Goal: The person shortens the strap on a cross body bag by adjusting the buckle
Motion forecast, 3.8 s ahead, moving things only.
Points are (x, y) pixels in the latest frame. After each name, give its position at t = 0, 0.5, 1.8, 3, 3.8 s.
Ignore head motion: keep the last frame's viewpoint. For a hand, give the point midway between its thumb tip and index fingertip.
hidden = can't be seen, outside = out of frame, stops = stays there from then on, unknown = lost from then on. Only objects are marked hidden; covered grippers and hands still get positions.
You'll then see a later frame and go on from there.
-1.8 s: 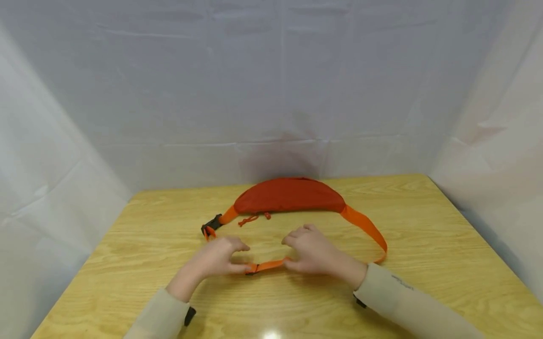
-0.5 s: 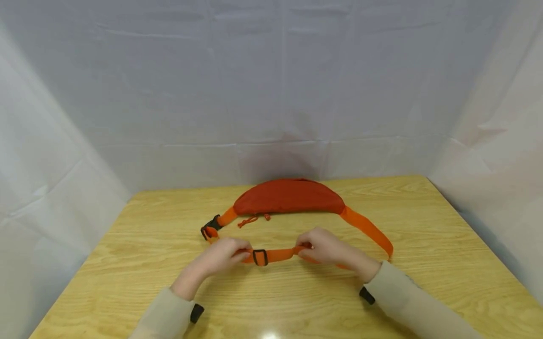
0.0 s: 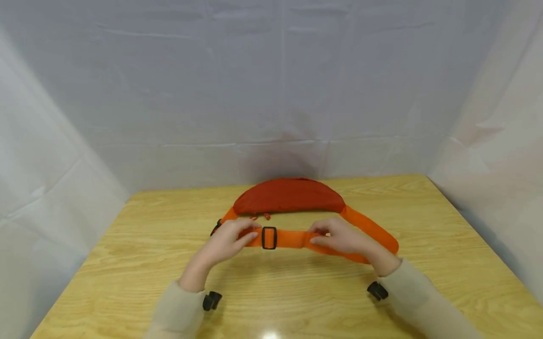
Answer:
left hand: (255, 229) (269, 220) (278, 230) (272, 230) (264, 229)
right hand: (299, 239) (286, 226) (283, 231) (282, 235) (282, 236)

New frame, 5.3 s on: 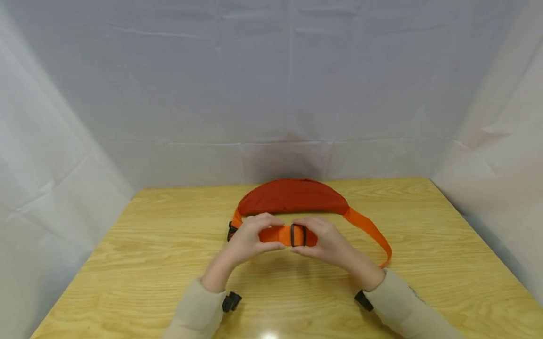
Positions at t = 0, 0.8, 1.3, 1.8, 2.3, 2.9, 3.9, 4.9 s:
right hand: (285, 235) (289, 225) (293, 225) stops

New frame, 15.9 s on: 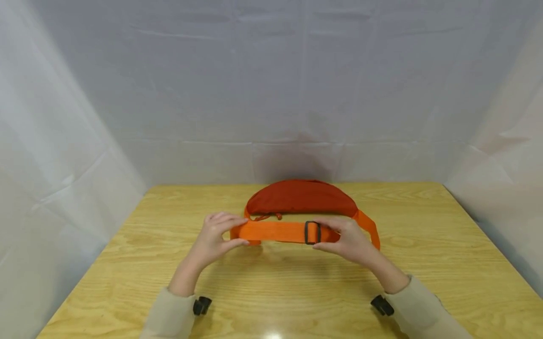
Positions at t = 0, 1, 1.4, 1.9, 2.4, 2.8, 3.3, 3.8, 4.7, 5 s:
left hand: (243, 231) (275, 229) (291, 228) (299, 232) (294, 229) (295, 231) (294, 230) stops
right hand: (305, 232) (305, 229) (302, 229) (299, 231) (306, 226) (313, 228) (305, 226) (300, 223) stops

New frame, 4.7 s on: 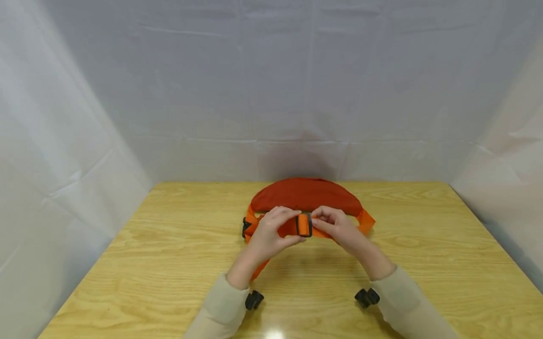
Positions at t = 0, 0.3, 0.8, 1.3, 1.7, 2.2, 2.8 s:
right hand: (300, 219) (304, 221) (303, 224) (304, 223) (307, 225) (307, 227) (311, 227)

